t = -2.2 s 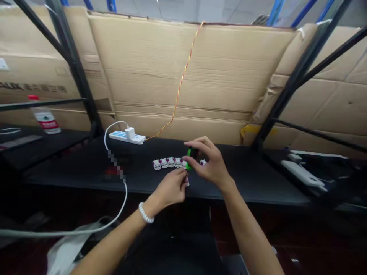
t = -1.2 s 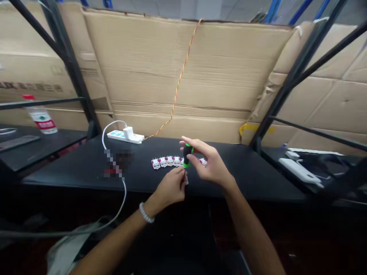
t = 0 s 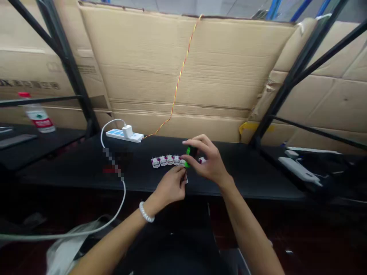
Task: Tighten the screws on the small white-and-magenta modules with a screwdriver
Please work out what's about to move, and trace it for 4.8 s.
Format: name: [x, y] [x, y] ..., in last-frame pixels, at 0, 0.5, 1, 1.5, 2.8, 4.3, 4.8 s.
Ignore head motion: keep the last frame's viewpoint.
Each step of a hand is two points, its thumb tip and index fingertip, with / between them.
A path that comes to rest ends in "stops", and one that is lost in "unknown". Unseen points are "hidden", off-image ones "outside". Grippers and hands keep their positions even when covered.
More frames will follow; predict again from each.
green and black screwdriver: [189, 157] [187, 156] [189, 157] [191, 160] [190, 157] [246, 155] [248, 155]
left hand: [182, 182]/[185, 182] [182, 182]/[185, 183] [183, 182]/[187, 183] [183, 182]/[186, 183] [184, 182]/[188, 182] [192, 167]/[195, 171] [194, 167]/[197, 167]
right hand: [185, 157]/[181, 144] [187, 156]/[180, 139] [188, 155]/[182, 141] [186, 160]/[183, 143] [193, 157]/[185, 140] [252, 152]/[262, 138] [254, 153]/[263, 139]

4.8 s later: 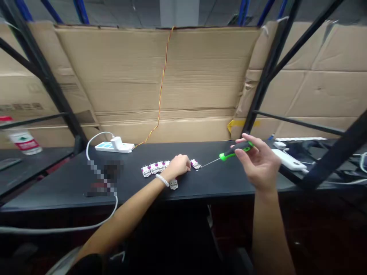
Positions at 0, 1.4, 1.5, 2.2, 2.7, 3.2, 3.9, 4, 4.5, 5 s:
green and black screwdriver: [229, 154] [221, 158] [221, 158] [219, 159] [205, 164] [194, 166] [187, 166] [183, 165] [175, 161] [174, 161]
left hand: [187, 170]/[189, 171] [170, 183]/[176, 189] [170, 183]/[176, 189] [175, 185]/[177, 188] [176, 185]/[177, 188] [176, 186]/[176, 188] [176, 187]/[176, 189] [175, 187]/[175, 189] [175, 187]/[177, 188] [175, 190]/[177, 188]
right hand: [234, 151]/[241, 136] [226, 156]/[229, 140] [225, 156]/[229, 140] [222, 159]/[225, 142] [207, 164]/[207, 149] [197, 167]/[195, 153] [190, 164]/[186, 146] [182, 163]/[177, 147] [172, 158]/[165, 148] [168, 162]/[163, 148]

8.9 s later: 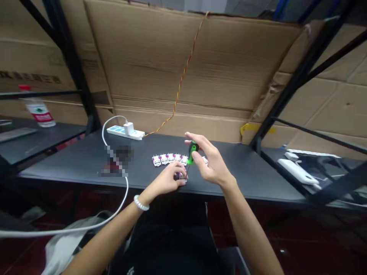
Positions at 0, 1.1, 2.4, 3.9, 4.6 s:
green and black screwdriver: [192, 154] [194, 155] [217, 156] [253, 162] [263, 161]
white-and-magenta module: [182, 177] [182, 177] [189, 175] [193, 159] [193, 159]
white-and-magenta module: [205, 160] [205, 160] [205, 160] hidden [190, 179]
left hand: [185, 183]/[186, 181] [185, 183]/[186, 181] [190, 181]/[194, 177] unknown
right hand: [190, 153]/[183, 137] [190, 155]/[188, 140] [220, 151]/[222, 138] [258, 157]/[264, 146] [271, 157]/[279, 146]

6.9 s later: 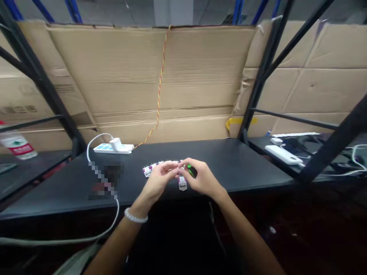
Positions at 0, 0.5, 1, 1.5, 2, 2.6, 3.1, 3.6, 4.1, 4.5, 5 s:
green and black screwdriver: [191, 170] [192, 173] [193, 175] [203, 168] [203, 168] [216, 164] [199, 162] [195, 163] [182, 163] stops
left hand: [181, 169]/[179, 167] [181, 170]/[180, 172] [179, 176]/[180, 180] [182, 184]/[183, 190] [182, 184]/[183, 189] [180, 188]/[184, 190] [180, 189]/[181, 190] [180, 189]/[182, 189] [182, 189]/[183, 189] stops
right hand: [180, 171]/[178, 170] [180, 172]/[179, 174] [183, 177]/[182, 177] [192, 168]/[190, 169] [192, 169]/[190, 169] [213, 162]/[210, 143] [198, 159]/[202, 141] [193, 161]/[196, 142] [187, 159]/[175, 143] [179, 158]/[170, 145] [179, 158]/[171, 147]

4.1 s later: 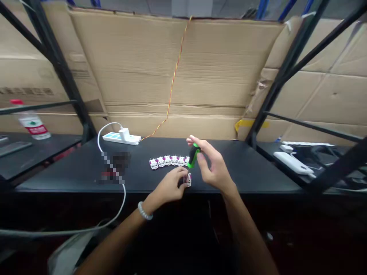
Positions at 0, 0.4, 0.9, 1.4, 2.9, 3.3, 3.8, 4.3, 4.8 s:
right hand: [198, 155]/[188, 138] [190, 154]/[182, 140] [190, 154]/[183, 142] [189, 156]/[185, 143] [190, 156]/[186, 142] [189, 156]/[185, 140] [191, 158]/[184, 142] [192, 159]/[183, 140] [186, 159]/[183, 144]

